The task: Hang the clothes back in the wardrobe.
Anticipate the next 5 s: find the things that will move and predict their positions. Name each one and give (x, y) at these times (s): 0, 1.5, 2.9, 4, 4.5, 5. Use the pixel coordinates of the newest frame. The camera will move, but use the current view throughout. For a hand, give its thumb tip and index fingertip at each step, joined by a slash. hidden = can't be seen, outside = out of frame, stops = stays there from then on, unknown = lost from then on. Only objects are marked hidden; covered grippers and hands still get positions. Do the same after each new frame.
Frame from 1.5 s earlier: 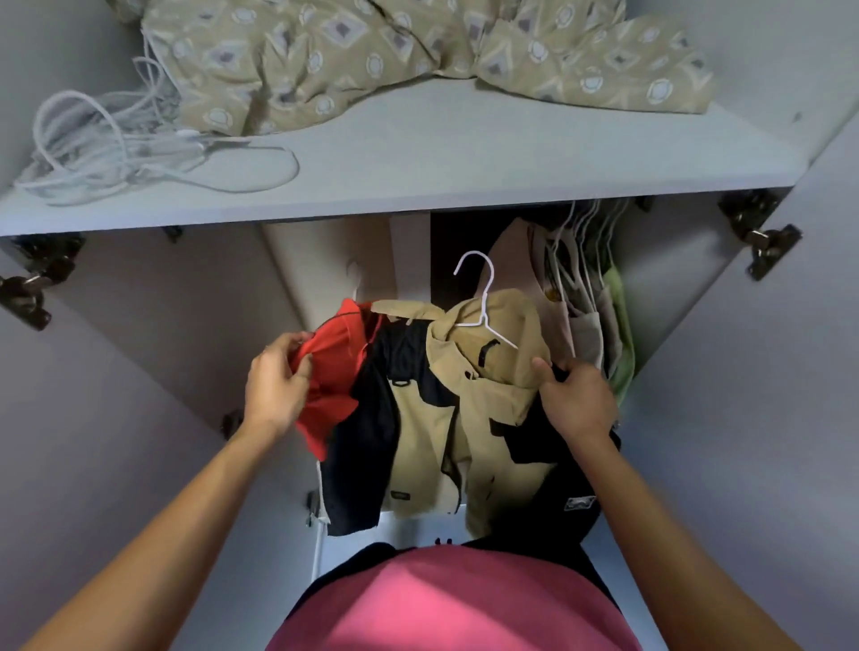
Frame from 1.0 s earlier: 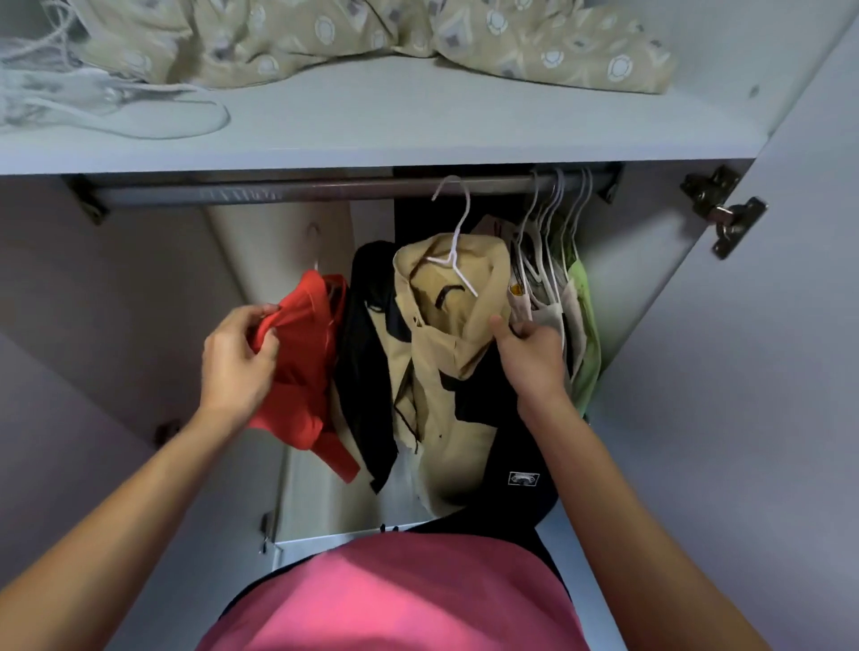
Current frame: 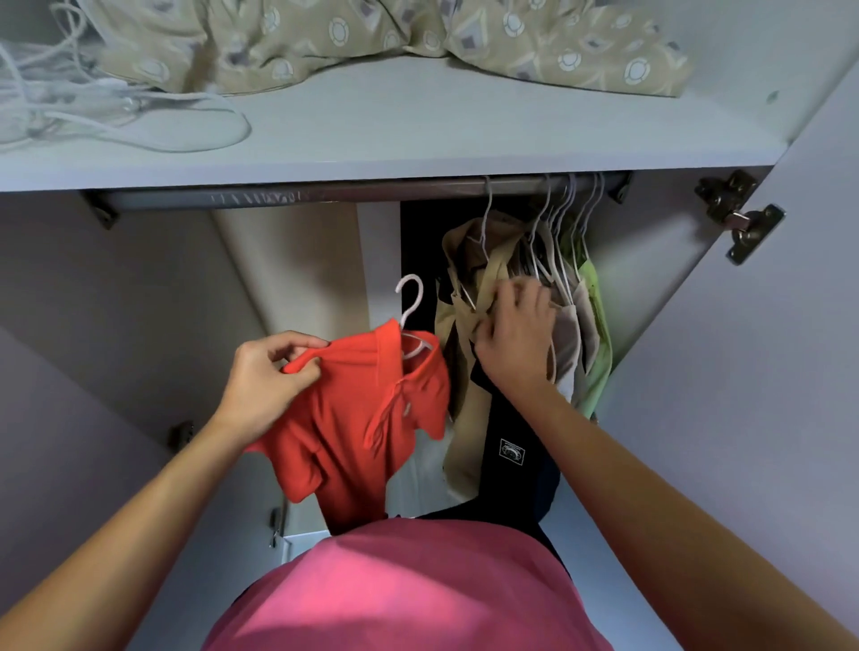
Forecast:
tan and black hooded jacket: (486, 389) (523, 448) (523, 448) (523, 448) hidden hidden
red polo shirt: (360, 416) (431, 404) (502, 333) (453, 313) hidden hidden
left hand: (315, 366)/(328, 351) (386, 297)/(385, 285) (542, 260)/(521, 242) (99, 573)/(22, 535) unknown
right hand: (491, 313)/(502, 300) (441, 330)/(462, 339) (526, 277)/(535, 279) (186, 489)/(168, 451) unknown

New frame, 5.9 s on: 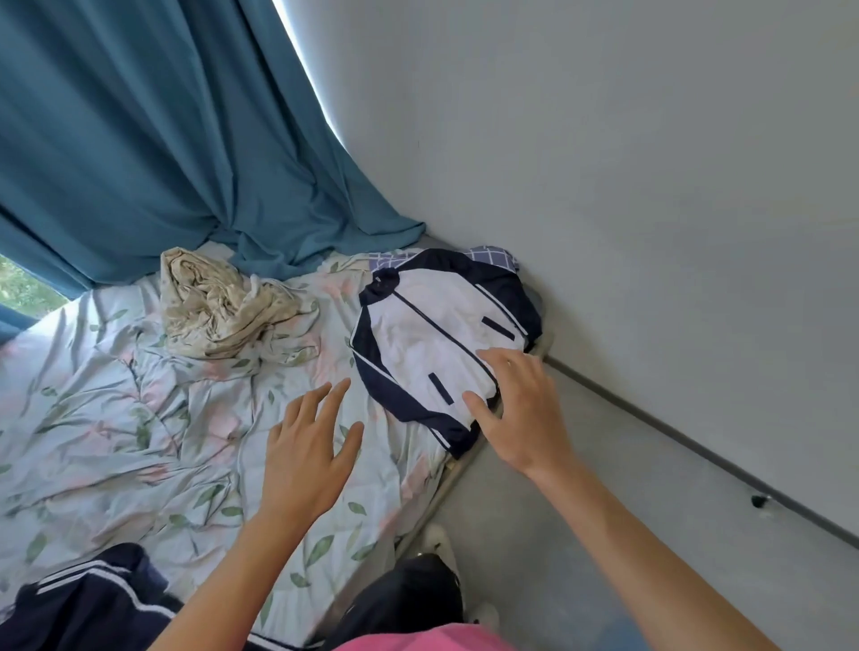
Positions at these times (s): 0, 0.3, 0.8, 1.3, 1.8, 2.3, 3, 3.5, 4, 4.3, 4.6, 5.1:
white and navy zip jacket: (440, 338) (440, 338) (440, 338) (439, 344) (448, 334) (429, 332) (362, 570) outside outside outside outside outside
left hand: (357, 423)/(346, 382) (379, 333)/(366, 314) (375, 272)/(359, 268) (374, 302)/(358, 306) (381, 295)/(378, 308) (384, 284)/(370, 283) (299, 646)/outside outside outside outside outside outside
right hand: (471, 392)/(482, 357) (478, 302)/(482, 278) (434, 241)/(432, 228) (409, 275)/(402, 259) (425, 258)/(442, 259) (420, 257)/(416, 249) (354, 494)/(366, 491) outside outside outside outside/(5, 641) (42, 610)/(47, 608)

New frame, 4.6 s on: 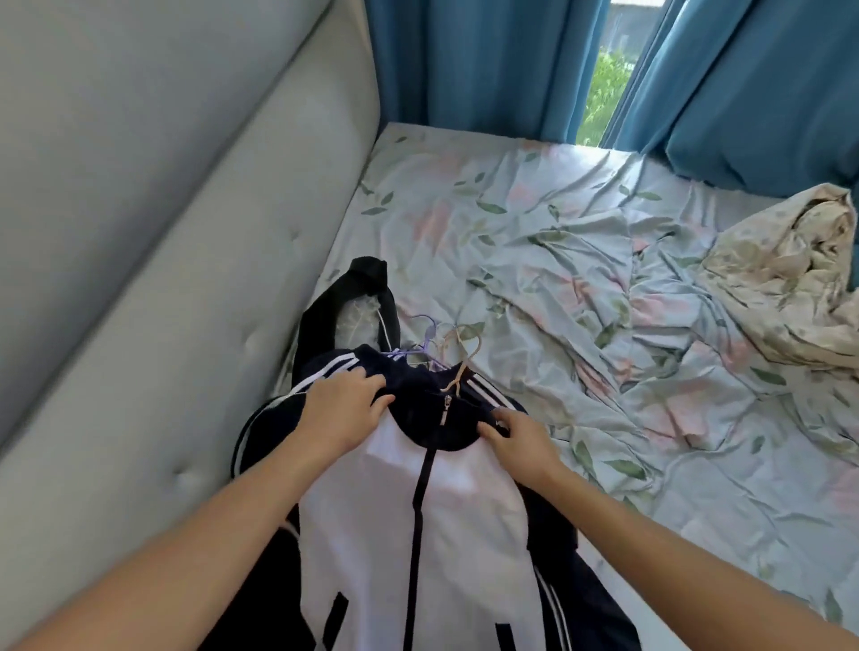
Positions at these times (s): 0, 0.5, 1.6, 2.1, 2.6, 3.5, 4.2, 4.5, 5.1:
left hand: (390, 392)/(376, 391) (389, 374)/(383, 369) unknown
right hand: (477, 424)/(490, 438) (466, 403)/(478, 413) unknown

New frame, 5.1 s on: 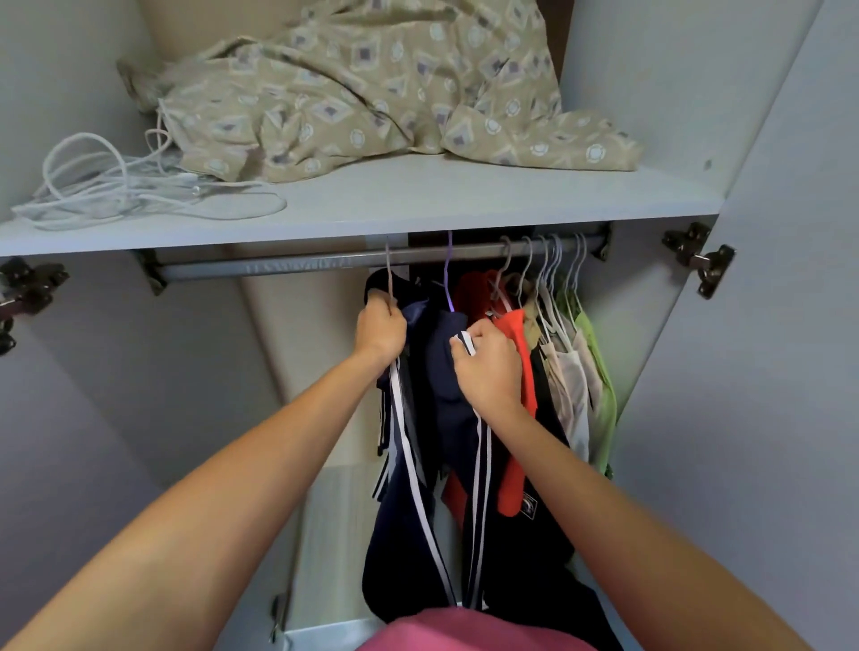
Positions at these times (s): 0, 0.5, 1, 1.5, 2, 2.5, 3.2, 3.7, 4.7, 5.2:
white and navy zip jacket: (400, 443) (415, 435) (427, 425) (449, 384) (425, 414) stops
navy striped garment on purple hanger: (456, 416) (467, 426) (474, 413) (489, 445) (498, 440) stops
left hand: (388, 305)/(391, 309) (418, 320)/(407, 308) (432, 385)/(417, 315) (472, 378)/(447, 320) (229, 497)/(179, 436) unknown
right hand: (457, 338)/(466, 347) (468, 351)/(476, 337) (508, 365)/(494, 340) (515, 367)/(509, 345) (281, 442)/(286, 404) outside unknown

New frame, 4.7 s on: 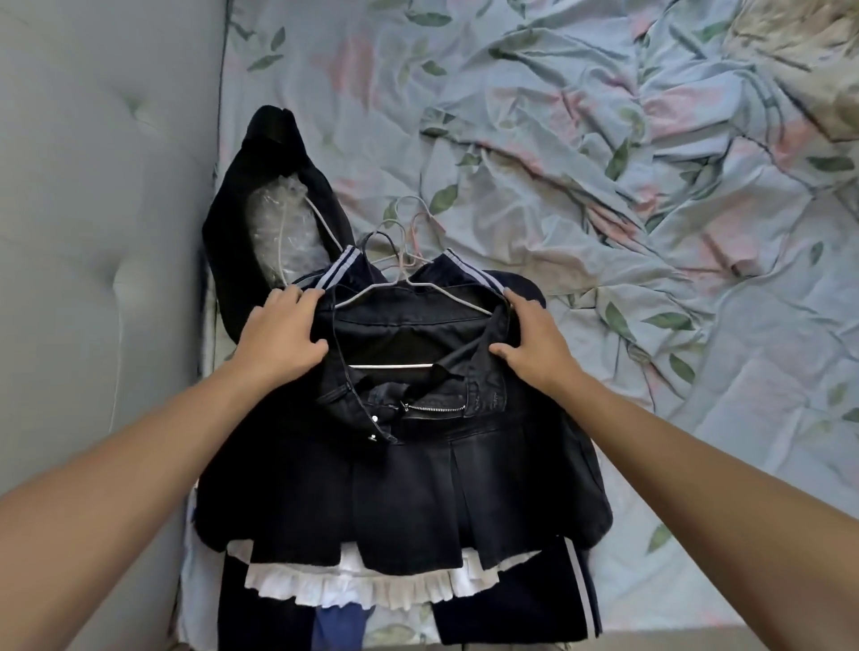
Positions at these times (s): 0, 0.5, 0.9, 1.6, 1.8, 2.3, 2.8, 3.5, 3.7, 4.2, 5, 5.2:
black pleated denim skirt: (409, 443) (409, 446) (408, 463) (408, 456) (405, 457) (371, 613) hidden hidden hidden hidden hidden hidden
white ruffled skirt: (376, 584) (376, 584) (376, 584) (368, 584) (368, 585) (427, 400) hidden hidden hidden hidden hidden hidden
left hand: (324, 342)/(318, 289) (328, 361)/(324, 337) (334, 378)/(317, 371) (345, 336)/(343, 334) (368, 336)/(347, 334) (260, 520)/(230, 513) unknown
right hand: (490, 350)/(508, 291) (488, 353)/(506, 317) (484, 378)/(494, 356) (478, 355)/(498, 348) (481, 354)/(491, 338) (517, 455)/(527, 420) unknown

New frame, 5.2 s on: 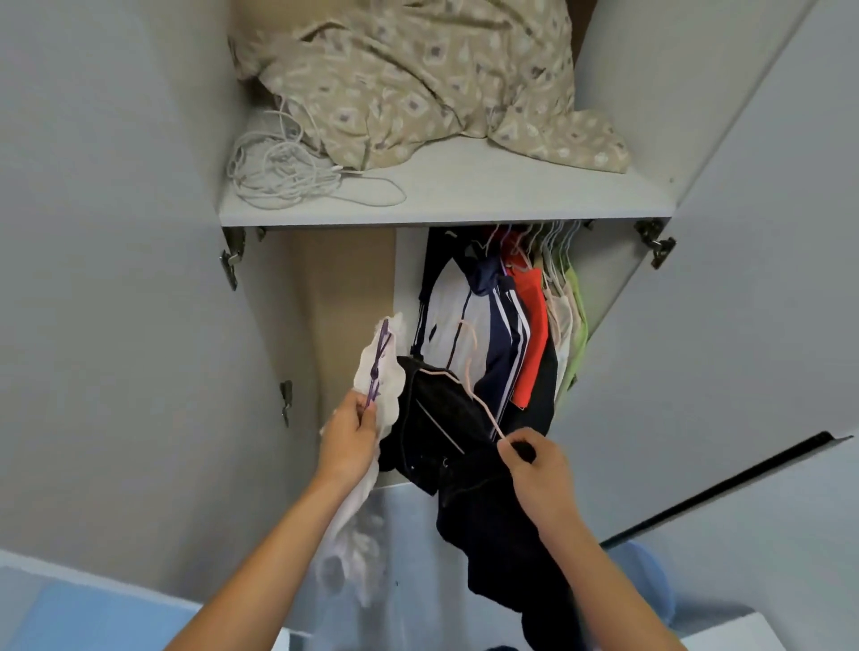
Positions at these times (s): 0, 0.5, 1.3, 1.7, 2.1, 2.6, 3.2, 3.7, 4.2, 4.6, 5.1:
black pleated denim skirt: (483, 497) (449, 432) (418, 371) (413, 355) (411, 356) (390, 341) (337, 362) (343, 337) (332, 376) (332, 376) hidden
white ruffled skirt: (365, 443) (371, 435) (353, 376) (344, 359) (338, 363) (347, 336) (313, 345) (322, 336) (322, 336) (322, 336) hidden
left hand: (368, 405)/(369, 421) (357, 350)/(360, 362) (325, 275)/(335, 285) (323, 259)/(322, 262) (324, 284)/(324, 287) (322, 326)/(315, 305) (299, 346)/(289, 320) (298, 376)/(284, 354) (275, 624)/(228, 621) outside unknown
right hand: (504, 446)/(498, 452) (448, 379)/(449, 387) (414, 302)/(409, 302) (408, 281)/(404, 281) (398, 293)/(397, 293) (383, 319)/(386, 305) (318, 324)/(324, 312) (334, 348)/(331, 322) (295, 528)/(267, 518) outside unknown

